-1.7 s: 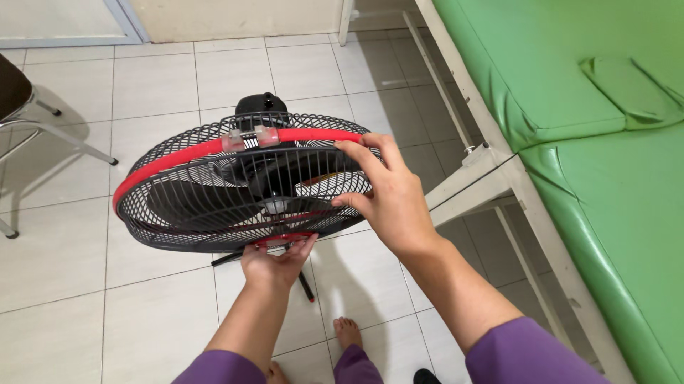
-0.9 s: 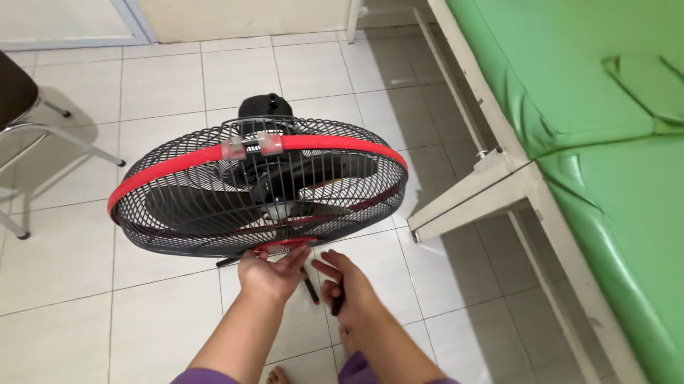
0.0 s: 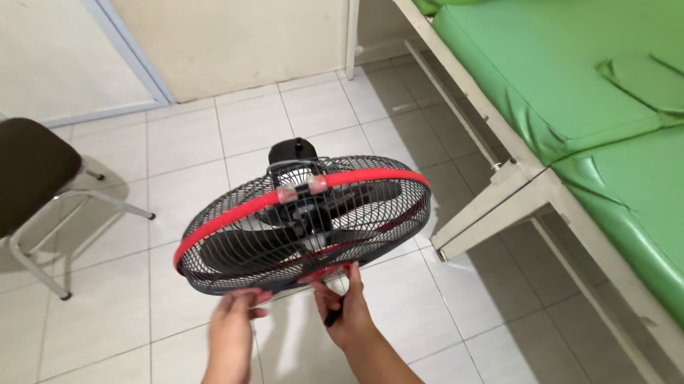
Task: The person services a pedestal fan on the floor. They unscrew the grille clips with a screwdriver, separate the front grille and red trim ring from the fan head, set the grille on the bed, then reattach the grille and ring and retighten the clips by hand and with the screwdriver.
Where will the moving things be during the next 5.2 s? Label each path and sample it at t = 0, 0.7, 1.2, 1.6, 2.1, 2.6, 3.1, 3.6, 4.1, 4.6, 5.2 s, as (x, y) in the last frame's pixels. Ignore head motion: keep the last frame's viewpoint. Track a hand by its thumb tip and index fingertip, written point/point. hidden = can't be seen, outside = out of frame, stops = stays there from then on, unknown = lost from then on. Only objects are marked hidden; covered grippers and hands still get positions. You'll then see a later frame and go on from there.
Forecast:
black wire front fan grille with red hub: (312, 243) (311, 229) (303, 216) (306, 213) (309, 209) (311, 207) (310, 207) (311, 209) (309, 210) (313, 207) (312, 204)
red trim ring: (303, 222) (305, 204) (308, 183) (313, 175) (312, 172) (314, 171) (314, 167) (316, 162) (304, 174) stops
black-handled screwdriver: (332, 316) (327, 295) (324, 280) (323, 275) (332, 271) (337, 268) stops
left hand: (243, 291)/(258, 288) (363, 165)/(355, 160) (348, 152)/(345, 148) (336, 157)/(342, 132) (287, 170)/(281, 153) (287, 157)/(278, 148) (288, 159)/(281, 145) (285, 163)/(274, 140) (280, 231)/(266, 192) (290, 244)/(280, 211) (271, 250)/(276, 219)
right hand: (355, 263)/(339, 265) (346, 248)/(331, 253) (340, 235)/(332, 241) (340, 231)/(326, 240) (339, 224)/(339, 232) (341, 221)/(341, 230) (342, 217)/(336, 229) (343, 221)/(333, 233) (343, 223)/(337, 232) (343, 225)/(338, 230) (341, 222)/(337, 225)

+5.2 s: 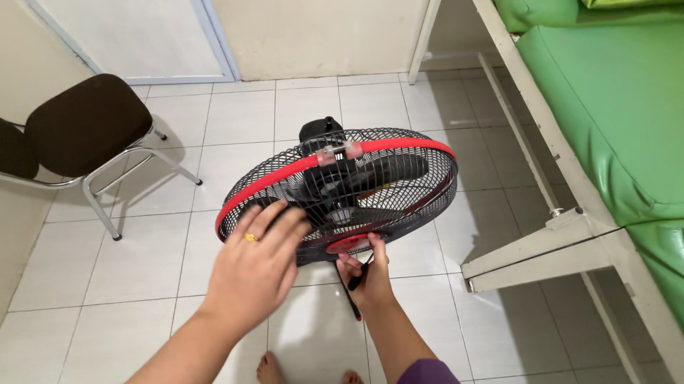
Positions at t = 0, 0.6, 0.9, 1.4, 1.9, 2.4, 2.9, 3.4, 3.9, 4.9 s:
black wire front fan grille with red hub: (344, 211) (341, 216) (354, 244) (361, 250) (368, 285) (316, 318) (307, 298) (304, 287) stops
red trim ring: (337, 192) (337, 192) (337, 192) (337, 192) (337, 192) (337, 192) (337, 192) (305, 214) (303, 215) (318, 238)
black-handled screwdriver: (356, 279) (358, 284) (364, 301) (363, 307) (378, 332) (420, 314) (366, 268) stops
left hand: (290, 257)/(302, 224) (288, 235)/(300, 215) (313, 290)/(316, 273) (313, 290)/(320, 277) (362, 306)/(357, 289) (313, 277)/(307, 303) (300, 261)/(289, 261) (295, 252)/(290, 253) (300, 257)/(294, 275) (302, 253)/(296, 264)
right hand: (371, 235)/(366, 236) (376, 237)/(363, 242) (390, 258)/(373, 257) (390, 267)/(374, 267) (396, 293)/(379, 289) (420, 275)/(414, 269) (361, 240)/(367, 238) (359, 237)/(363, 241) stops

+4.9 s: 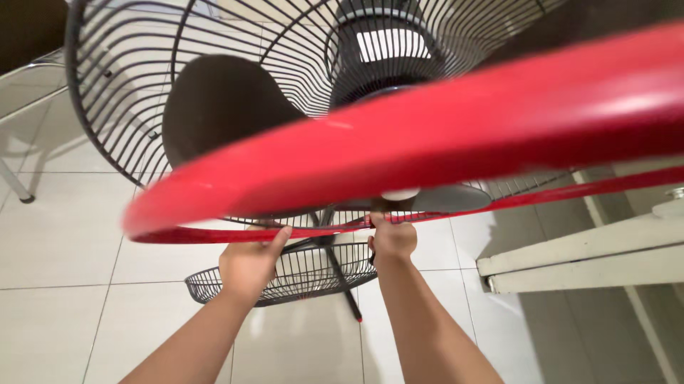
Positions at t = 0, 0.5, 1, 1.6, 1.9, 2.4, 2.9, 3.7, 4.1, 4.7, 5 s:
black wire front fan grille with red hub: (291, 275) (289, 283) (282, 274) (283, 278) (281, 274) (285, 279) (284, 278) (279, 280) (259, 290) (417, 300) (578, 310)
red trim ring: (411, 155) (424, 121) (411, 139) (393, 113) (383, 107) (369, 109) (368, 107) (387, 96) (379, 102) (581, 148) outside
black-handled screwdriver: (373, 257) (423, 277) (427, 272) (435, 256) (435, 245) (438, 243) (433, 239) (483, 227) (608, 257) outside outside
left hand: (289, 230)/(278, 247) (292, 228)/(283, 253) (294, 229)/(279, 260) (296, 232)/(283, 255) (298, 230)/(274, 264) (299, 232)/(286, 252) (299, 233)/(289, 244) (296, 236)/(275, 254) (285, 262)/(269, 253) (432, 287)/(399, 283) outside/(651, 272)
right hand: (374, 210)/(380, 223) (420, 226)/(414, 235) (421, 221)/(418, 230) (425, 209)/(426, 222) (427, 200)/(420, 206) (429, 197)/(425, 207) (427, 194)/(429, 205) (475, 172)/(471, 175) (485, 158)/(480, 173) (653, 198)/(636, 219) outside

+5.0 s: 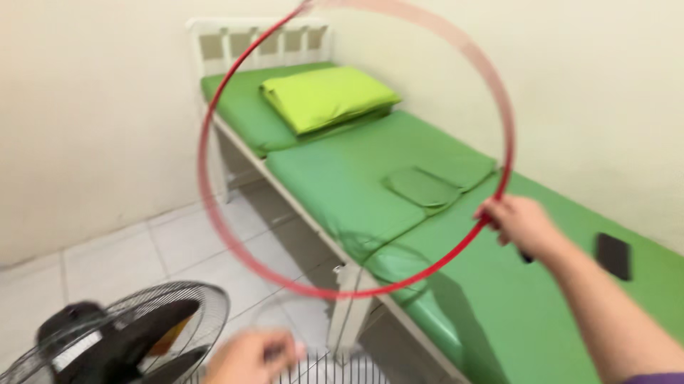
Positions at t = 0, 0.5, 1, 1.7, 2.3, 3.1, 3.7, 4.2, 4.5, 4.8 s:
black wire front fan grille with red hub: (310, 373) (362, 180) (393, 203) (393, 217) stops
red trim ring: (356, 147) outside (592, 67) (442, 185) (430, 205) (416, 176) (316, 193) (135, 359) outside outside
black-handled screwdriver: (525, 254) outside (676, 274) (539, 255) hidden hidden hidden hidden hidden hidden
black smartphone: (613, 256) (613, 256) (613, 256) (613, 256) (603, 265) (589, 262) (589, 262) hidden hidden hidden
left hand: (303, 336)/(285, 351) (410, 110)/(379, 97) (451, 224)/(448, 217) (382, 169)/(390, 177) (378, 192)/(384, 199) (344, 167)/(351, 176) (243, 217)/(250, 226) outside outside outside
right hand: (488, 203)/(482, 218) outside (675, 220)/(658, 227) (522, 220)/(515, 237) (580, 276)/(625, 293) (510, 199)/(504, 200) (437, 206)/(436, 209) (293, 258)/(296, 263) (199, 313)/(209, 311) (196, 332)/(202, 327)

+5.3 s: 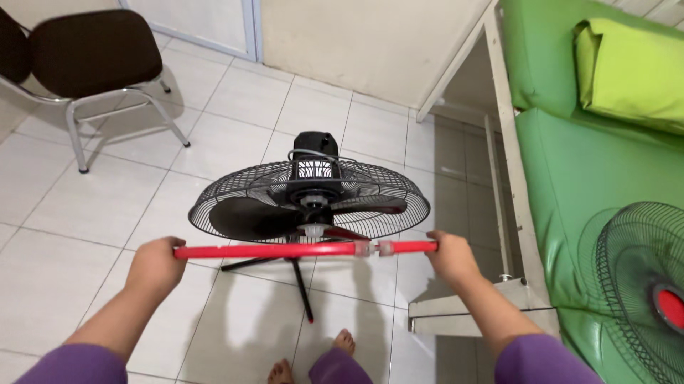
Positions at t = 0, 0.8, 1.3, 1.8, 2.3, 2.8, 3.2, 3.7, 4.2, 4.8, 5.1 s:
red trim ring: (307, 250) (310, 232) (309, 230) (308, 228) (306, 228) (306, 230) (306, 229) (306, 228) (305, 226) (304, 218) (302, 215)
left hand: (187, 244)/(188, 234) (187, 229)/(193, 224) (188, 227)/(192, 229) (188, 224)/(191, 229) (187, 223)/(191, 227) (188, 223)/(191, 227) (188, 225)/(190, 228) (187, 223)/(189, 227) (187, 221)/(188, 226) (190, 223)/(187, 228) (206, 223)/(193, 223)
right hand: (428, 249)/(427, 232) (426, 237)/(424, 226) (427, 231)/(427, 232) (428, 231)/(428, 230) (426, 231)/(427, 229) (426, 231)/(428, 229) (426, 231)/(428, 232) (426, 230)/(428, 230) (427, 229)/(427, 232) (423, 223)/(431, 226) (421, 221)/(427, 218)

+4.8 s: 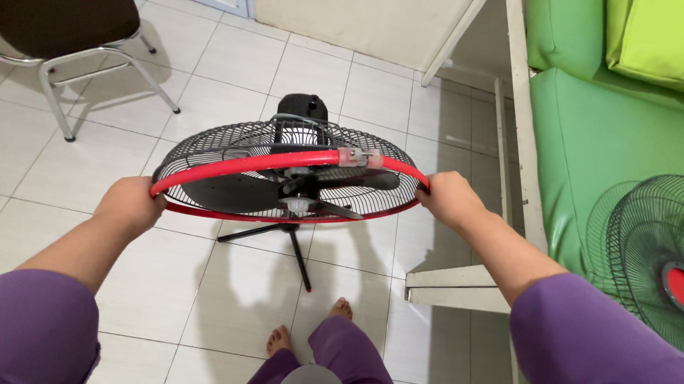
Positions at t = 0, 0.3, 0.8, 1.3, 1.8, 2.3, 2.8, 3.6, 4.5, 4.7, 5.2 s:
red trim ring: (291, 188) (288, 185) (282, 186) (284, 185) (285, 180) (287, 179) (286, 182) (290, 181) stops
black-handled screwdriver: hidden hidden hidden hidden hidden hidden hidden (442, 225) (384, 156) (393, 163) (392, 163)
left hand: (167, 193)/(166, 198) (184, 192)/(171, 192) (169, 184)/(163, 180) (168, 183)/(152, 170) (166, 163)/(161, 150) (227, 159)/(224, 139) (278, 154)/(279, 139) (342, 162)/(347, 133) (325, 160)/(327, 142) (326, 160)/(328, 136) (312, 161)/(307, 140)
right hand: (420, 195)/(428, 198) (417, 192)/(423, 189) (414, 194)/(422, 192) (413, 193)/(418, 192) (410, 191)/(414, 190) (406, 187)/(414, 186) (372, 174)/(385, 144) (425, 162)/(413, 151) (391, 167)/(375, 147) (392, 169)/(383, 148) (393, 170)/(387, 155)

